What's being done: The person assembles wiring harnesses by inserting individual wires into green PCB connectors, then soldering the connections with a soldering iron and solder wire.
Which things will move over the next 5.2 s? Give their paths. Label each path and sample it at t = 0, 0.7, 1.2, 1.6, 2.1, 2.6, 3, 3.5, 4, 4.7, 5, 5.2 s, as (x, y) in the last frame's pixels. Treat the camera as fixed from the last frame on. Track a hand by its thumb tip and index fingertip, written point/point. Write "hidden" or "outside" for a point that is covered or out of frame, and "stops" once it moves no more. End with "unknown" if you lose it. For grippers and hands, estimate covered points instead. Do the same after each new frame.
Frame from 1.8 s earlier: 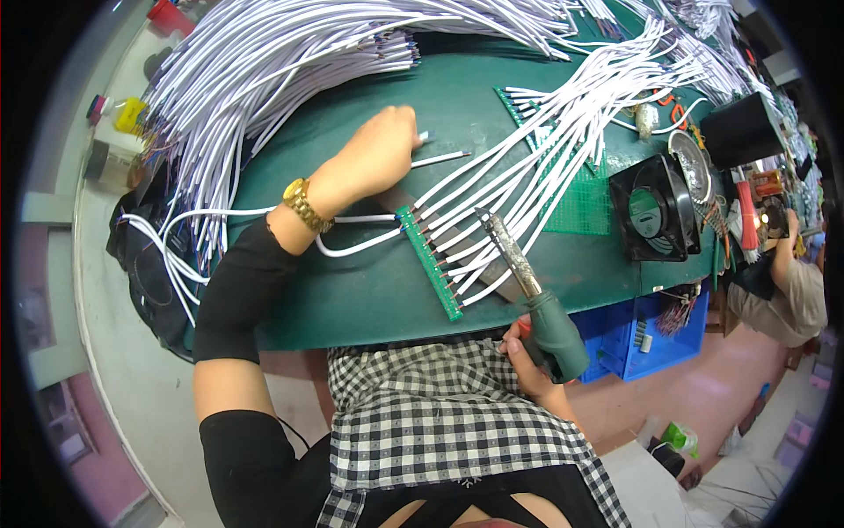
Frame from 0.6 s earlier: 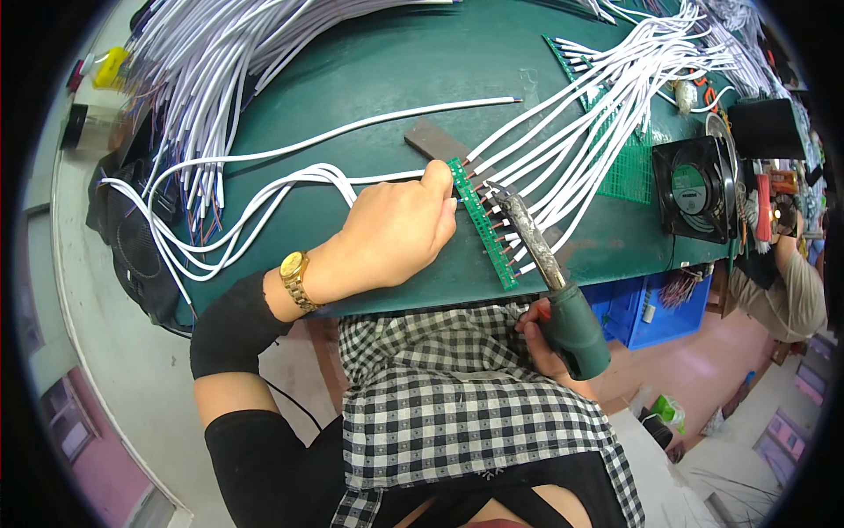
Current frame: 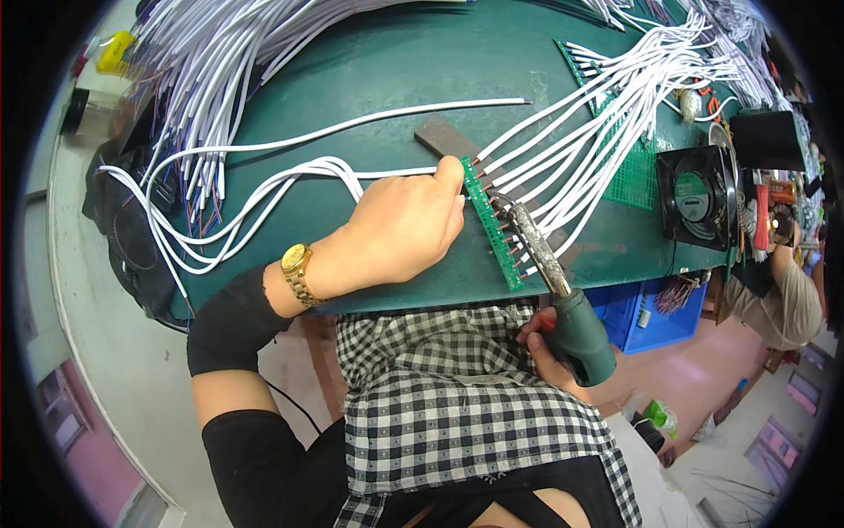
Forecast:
green soldering gun: (570, 301) (571, 300) (559, 300) (555, 302) (582, 304) (568, 301) (589, 301) (584, 307) (560, 313) (572, 314) stops
white cable: (261, 147) (261, 147) (261, 147) (261, 147) (261, 147) (261, 147) (269, 146) (267, 149) (276, 141) stops
left hand: (457, 202)/(441, 189) (463, 203)/(444, 189) (463, 205)/(451, 191) (460, 205)/(450, 190) (459, 205)/(448, 191) (458, 206)/(444, 190) (493, 95)/(481, 85) (468, 264)/(458, 250) (454, 222)/(443, 218) (461, 220)/(450, 219) (467, 223)/(457, 219) (468, 223)/(458, 218)
right hand: (527, 333)/(529, 329) (528, 337)/(532, 325) (524, 336)/(529, 327) (519, 342)/(523, 325) (534, 335)/(547, 305) (527, 338)/(530, 327) (541, 329)/(543, 327) (538, 335)/(541, 331) (521, 346)/(525, 333) (529, 343)/(534, 339) (537, 347)/(546, 319) (534, 349)/(544, 319)

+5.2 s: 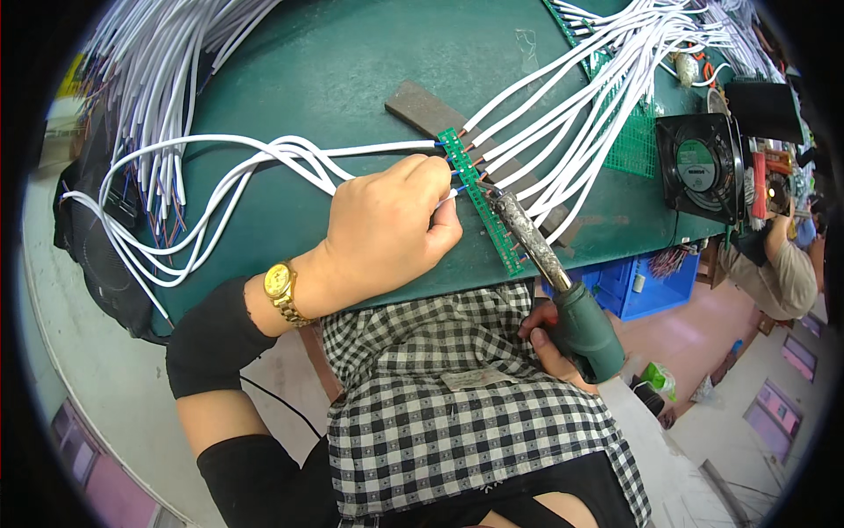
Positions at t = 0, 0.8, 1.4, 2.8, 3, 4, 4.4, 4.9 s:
green soldering gun: (570, 294) (578, 296) (563, 297) (553, 306) (556, 306) (585, 302) (585, 277) (606, 274)
white cable: (228, 137) (229, 136) (227, 143) (224, 145) (225, 145) (218, 143) (211, 134) (211, 134)
white cable: hidden hidden hidden hidden hidden hidden outside (152, 75)
left hand: (444, 202)/(431, 199) (449, 200)/(434, 197) (444, 207)/(432, 208) (442, 203)/(433, 205) (444, 204)/(435, 206) (451, 212)/(441, 212) outside (291, 25)/outside
right hand: (527, 332)/(536, 299) (535, 332)/(536, 318) (523, 335)/(525, 323) (514, 336)/(521, 319) (515, 336)/(523, 320) (539, 324)/(542, 315) (546, 306)/(558, 286) (558, 304)/(576, 278)

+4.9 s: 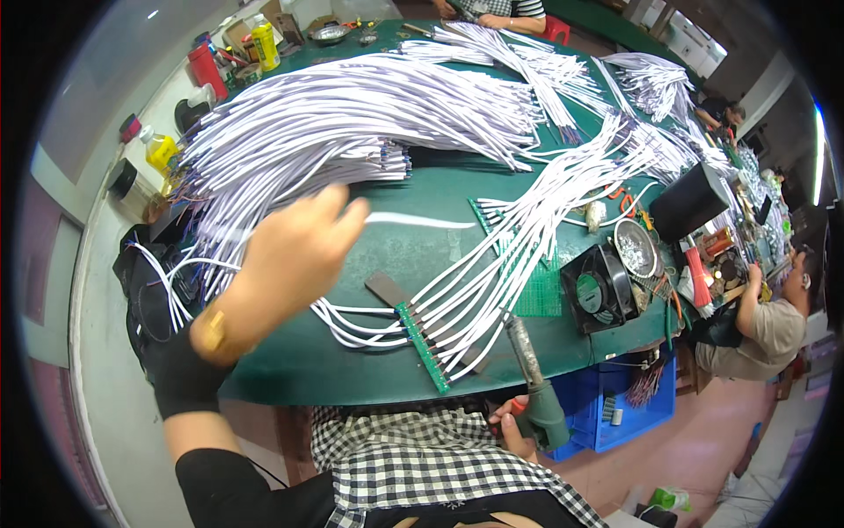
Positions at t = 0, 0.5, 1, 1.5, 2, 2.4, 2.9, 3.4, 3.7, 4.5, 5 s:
green soldering gun: (539, 389) (551, 374) (550, 391) (527, 397) (519, 404) (520, 382) (508, 339) (507, 345) (523, 368) (506, 415) (500, 421)
white cable: (270, 231) (269, 322) (325, 329) (279, 354) (284, 351) (292, 348) (324, 340) (322, 340) (291, 351) stops
left hand: (336, 234)/(353, 214) (355, 376)/(368, 356) (477, 377)/(480, 363) (399, 353)/(392, 355) (413, 348)/(402, 351) (416, 361)/(406, 367) (446, 398)/(435, 399) (442, 404)/(432, 406) (409, 345)/(399, 355) (419, 347)/(406, 354) (415, 346)/(406, 353)
right hand: (502, 417)/(515, 397) (514, 407)/(526, 383) (506, 419)/(522, 395) (489, 426)/(494, 407) (483, 437)/(485, 409) (480, 425)/(486, 403) (459, 397)/(480, 361) (457, 404)/(472, 371) (489, 413)/(492, 387) (481, 444)/(492, 425) (478, 438)/(488, 423)

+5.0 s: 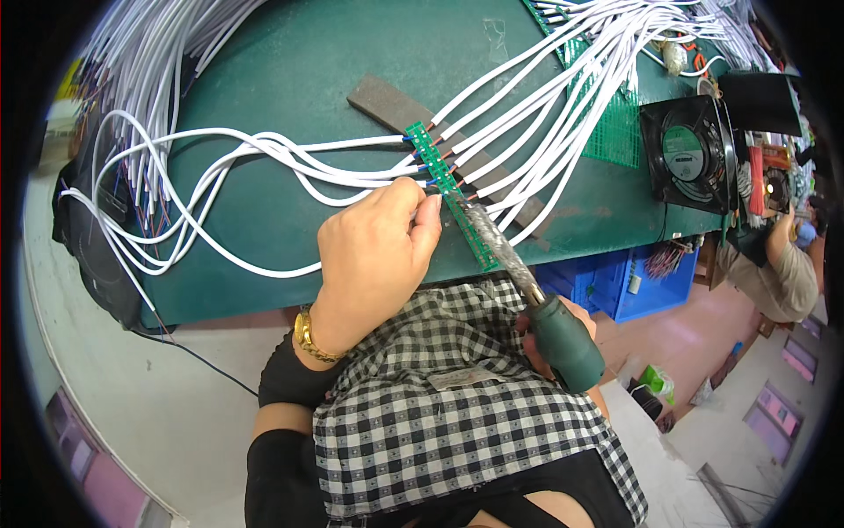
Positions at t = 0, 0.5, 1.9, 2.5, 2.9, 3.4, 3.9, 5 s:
green soldering gun: (543, 308) (545, 306) (577, 284) (591, 266) (607, 249) (613, 254) (609, 265) (581, 283)
bunch of white cables: hidden hidden hidden outside (187, 105) (210, 150) (218, 139) (218, 139)
white cable: hidden hidden hidden hidden hidden hidden (160, 346) (215, 334)
white cable: hidden hidden hidden hidden hidden (222, 145) (242, 127) (242, 127)
left hand: (430, 201)/(415, 212) (429, 203)/(414, 211) (389, 173)/(371, 159) outside unknown
right hand: (515, 331)/(526, 307) (518, 335)/(529, 304) (540, 317)/(543, 294) (558, 309)/(564, 277) (576, 292)/(576, 257) (581, 298)/(583, 263) (572, 314)/(575, 278) (546, 337)/(546, 292)

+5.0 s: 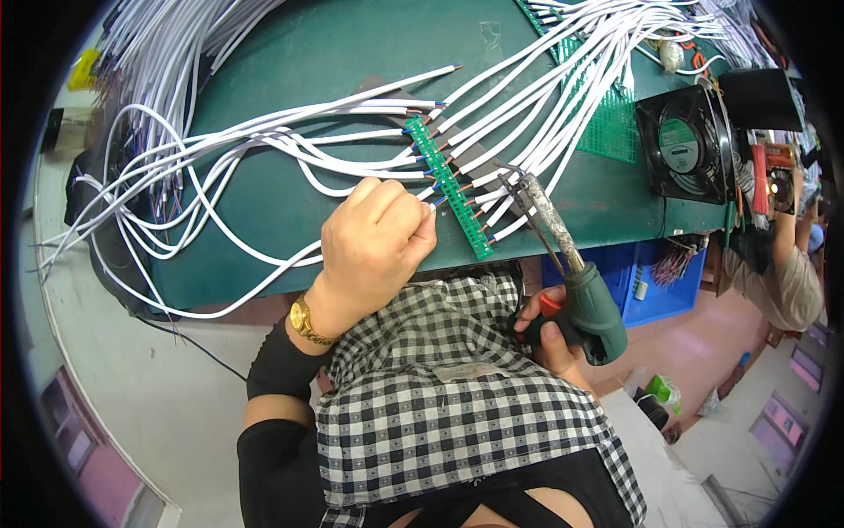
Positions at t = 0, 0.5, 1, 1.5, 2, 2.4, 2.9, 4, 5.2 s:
green soldering gun: (580, 277) (577, 279) (575, 283) (563, 299) (570, 297) (562, 300) (551, 303) (578, 304) (568, 319)
white cable: (218, 314) (219, 313) (222, 311) (224, 309) (226, 307) (227, 304) (230, 302) (222, 310) (234, 305)
white cable: (257, 123) (257, 123) (257, 123) (257, 123) (257, 123) (257, 123) (257, 123) (257, 123) (231, 213)
left hand: (419, 211)/(415, 215) (419, 216)/(419, 219) (419, 215)/(418, 224) (422, 211)/(424, 210) (429, 208)/(430, 203) (422, 210)/(429, 206) (428, 213)/(431, 202) (431, 223)/(432, 207) (429, 226)/(417, 235)
right hand: (545, 331)/(546, 287) (542, 333)/(540, 292) (540, 334)/(542, 294) (529, 344)/(529, 309) (533, 343)/(539, 307) (527, 344)/(531, 309) (523, 339)/(526, 309) (531, 335)/(540, 309) (526, 344)/(526, 331)

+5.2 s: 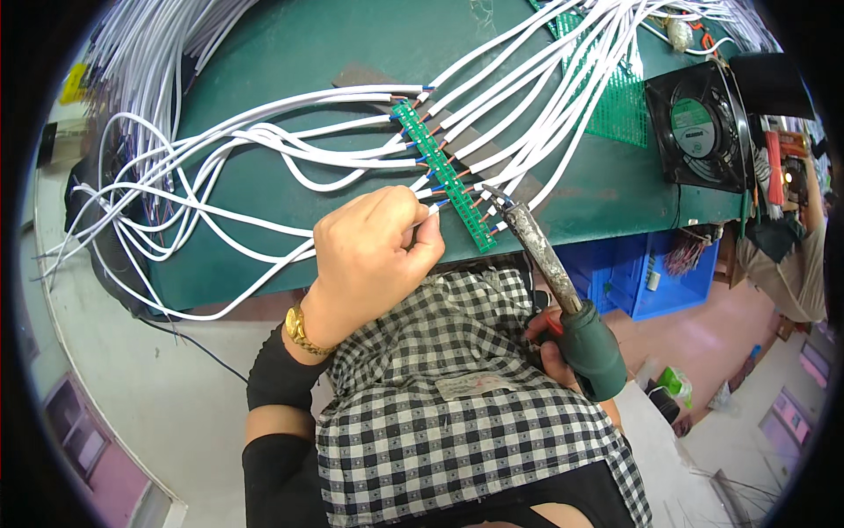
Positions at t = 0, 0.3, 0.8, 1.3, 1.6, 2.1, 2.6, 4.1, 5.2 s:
green soldering gun: (579, 315) (578, 316) (580, 318) (589, 319) (587, 317) (578, 318) (578, 318) (587, 327) (596, 176)
white cable: (224, 213) (230, 211) (238, 212) (247, 211) (248, 211) (248, 208) (248, 210) (243, 209) (217, 218)
left hand: (425, 217)/(411, 228) (430, 218)/(416, 226) (436, 212)/(429, 222) (447, 213)/(439, 221) (448, 215)/(440, 227) (449, 217)/(439, 227) (449, 216)/(439, 226) (450, 213)/(440, 222) (414, 159)/(405, 145)
right hand: (534, 342)/(534, 329) (539, 346)/(544, 314) (539, 343)/(540, 326) (542, 347)/(546, 332) (547, 354)/(554, 319) (541, 346)/(544, 326) (548, 345)/(553, 323) (544, 357)/(553, 330) (560, 262)/(539, 207)

